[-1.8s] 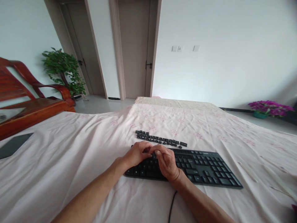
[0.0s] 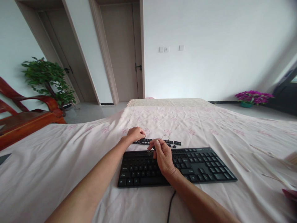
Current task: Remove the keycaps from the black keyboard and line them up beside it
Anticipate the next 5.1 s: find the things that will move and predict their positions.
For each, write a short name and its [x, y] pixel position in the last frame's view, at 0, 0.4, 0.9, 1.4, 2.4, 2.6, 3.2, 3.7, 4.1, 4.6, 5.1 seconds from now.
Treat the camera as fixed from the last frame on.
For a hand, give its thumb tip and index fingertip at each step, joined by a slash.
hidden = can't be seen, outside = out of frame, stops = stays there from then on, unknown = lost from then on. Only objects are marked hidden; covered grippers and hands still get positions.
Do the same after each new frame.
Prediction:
metal wire keycap puller: [152, 149] [152, 149] [150, 155] [144, 158] [143, 148] [141, 150] hidden hidden hidden hidden hidden
black keycap: hidden hidden hidden hidden [144, 151] [144, 152] [149, 135] [146, 136] [146, 136] hidden hidden
left hand: [145, 136]/[145, 137] [144, 136]/[146, 135] [141, 145]/[145, 145] [145, 162]/[145, 165] [142, 154]/[143, 143] [144, 155]/[141, 141] [121, 143]/[122, 136] [122, 144]/[124, 138] stops
right hand: [156, 140]/[150, 143] [157, 140]/[151, 143] [151, 144]/[146, 149] [144, 154]/[142, 164] [148, 150]/[145, 149] [146, 150]/[142, 149] [150, 133]/[150, 134] [148, 136]/[147, 136] [147, 135]/[147, 136] [143, 132]/[144, 133] [136, 134]/[138, 135]

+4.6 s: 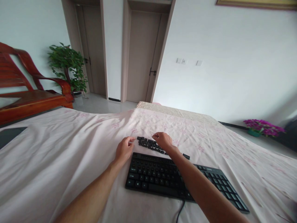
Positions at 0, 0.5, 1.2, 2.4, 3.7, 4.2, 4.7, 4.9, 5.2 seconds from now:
metal wire keycap puller: hidden hidden hidden [170, 149] [168, 171] [165, 161] [160, 158] [162, 156] [164, 153]
black keycap: hidden hidden hidden hidden hidden [163, 162] [161, 161] [162, 146] [159, 143]
left hand: [133, 144]/[135, 139] [133, 143]/[136, 139] [133, 143]/[135, 139] [144, 144]/[147, 142] [164, 173]/[163, 173] [160, 165]/[163, 157] [160, 163]/[158, 147] [159, 164]/[163, 158] [158, 165]/[164, 164]
right hand: [154, 137]/[154, 138] [147, 138]/[147, 138] [145, 136]/[145, 137] [169, 147]/[168, 147] [170, 166]/[163, 171] [174, 162]/[166, 160] [163, 159]/[161, 160] [165, 146]/[164, 146] [163, 143]/[162, 143]

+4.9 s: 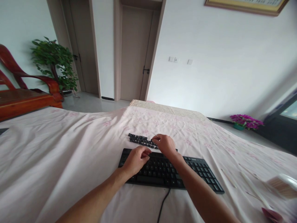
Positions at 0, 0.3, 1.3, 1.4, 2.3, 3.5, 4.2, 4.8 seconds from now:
metal wire keycap puller: [151, 150] [152, 147] [158, 140] [162, 142] [157, 159] [154, 151] hidden hidden
black keycap: hidden hidden hidden hidden hidden [153, 155] [152, 139] [152, 141]
left hand: [147, 157]/[151, 151] [147, 158]/[152, 157] [147, 159]/[152, 160] [147, 159]/[152, 159] [150, 163]/[154, 164] [150, 158]/[151, 146] [149, 158]/[153, 151] [149, 158]/[153, 152]
right hand: [154, 141]/[153, 141] [153, 139]/[152, 139] [157, 130]/[154, 136] [160, 133]/[156, 138] [157, 155]/[154, 161] [156, 154]/[155, 153] [154, 140]/[154, 139] [154, 137]/[155, 139]

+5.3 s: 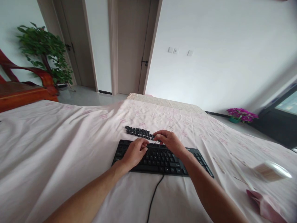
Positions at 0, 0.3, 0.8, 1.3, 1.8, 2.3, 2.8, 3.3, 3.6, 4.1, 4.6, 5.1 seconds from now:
metal wire keycap puller: [157, 140] [158, 146] [155, 150] [154, 148] [153, 146] [152, 145] hidden hidden hidden [161, 145] [159, 151] [159, 149]
black keycap: hidden hidden hidden hidden hidden [152, 147] [154, 131] [151, 132] stops
left hand: [145, 148]/[149, 144] [146, 150]/[151, 147] [152, 153]/[152, 155] [157, 154]/[155, 155] [157, 152]/[156, 155] [150, 149]/[151, 137] [149, 148]/[153, 145] [149, 149]/[153, 149] [149, 149]/[153, 149] [149, 149]/[153, 148] [151, 152]/[154, 152] [160, 155]/[159, 156]
right hand: [157, 134]/[154, 135] [158, 141]/[155, 146] [155, 147]/[151, 150] [158, 151]/[154, 155] [161, 150]/[156, 154] [154, 146]/[152, 146] [156, 131]/[156, 132] [153, 131]/[153, 132] [153, 127]/[154, 130] [162, 135]/[155, 139] [161, 146]/[154, 151] [164, 146]/[158, 153]

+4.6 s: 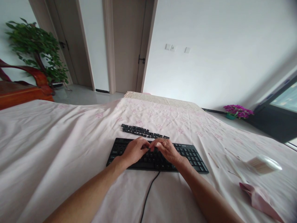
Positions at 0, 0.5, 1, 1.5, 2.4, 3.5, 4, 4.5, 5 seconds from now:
metal wire keycap puller: [155, 148] [154, 146] [153, 144] [153, 141] [153, 139] hidden hidden [161, 143] [159, 142]
black keycap: hidden hidden hidden [152, 145] [154, 143] [151, 131] stops
left hand: [147, 149]/[150, 149] [156, 152]/[155, 153] [157, 149]/[156, 149] [151, 146]/[152, 142] [152, 148]/[153, 138] [150, 147]/[154, 145] [150, 148]/[154, 145] [151, 149]/[155, 147] [155, 154]/[158, 152]
right hand: [156, 143]/[149, 148] [159, 142]/[154, 150] [161, 143]/[153, 148] [160, 141]/[152, 138] [159, 138]/[153, 135] [153, 130]/[153, 130] [156, 121]/[154, 127] [162, 140]/[159, 141] [159, 145]/[156, 149]

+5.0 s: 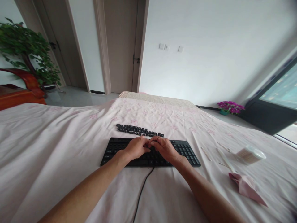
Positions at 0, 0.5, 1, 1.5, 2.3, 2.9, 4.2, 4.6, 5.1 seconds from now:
metal wire keycap puller: [152, 139] [151, 139] [150, 138] [155, 142] [156, 143] [158, 130] hidden [160, 128] [159, 140]
black keycap: hidden hidden [151, 141] [152, 142] [152, 142] [153, 132] [149, 130] stops
left hand: [149, 151]/[151, 149] [153, 148]/[153, 147] [148, 144]/[149, 136] [146, 146]/[149, 135] [150, 142]/[149, 137] [147, 140]/[148, 141] [146, 140]/[148, 141] [147, 142]/[149, 142] [148, 145]/[151, 144]
right hand: [152, 142]/[149, 145] [157, 142]/[153, 146] [155, 140]/[151, 139] [156, 142]/[154, 140] [156, 142]/[154, 140] [155, 131]/[155, 131] [151, 128]/[152, 129] [156, 123]/[151, 126] [157, 140]/[155, 139]

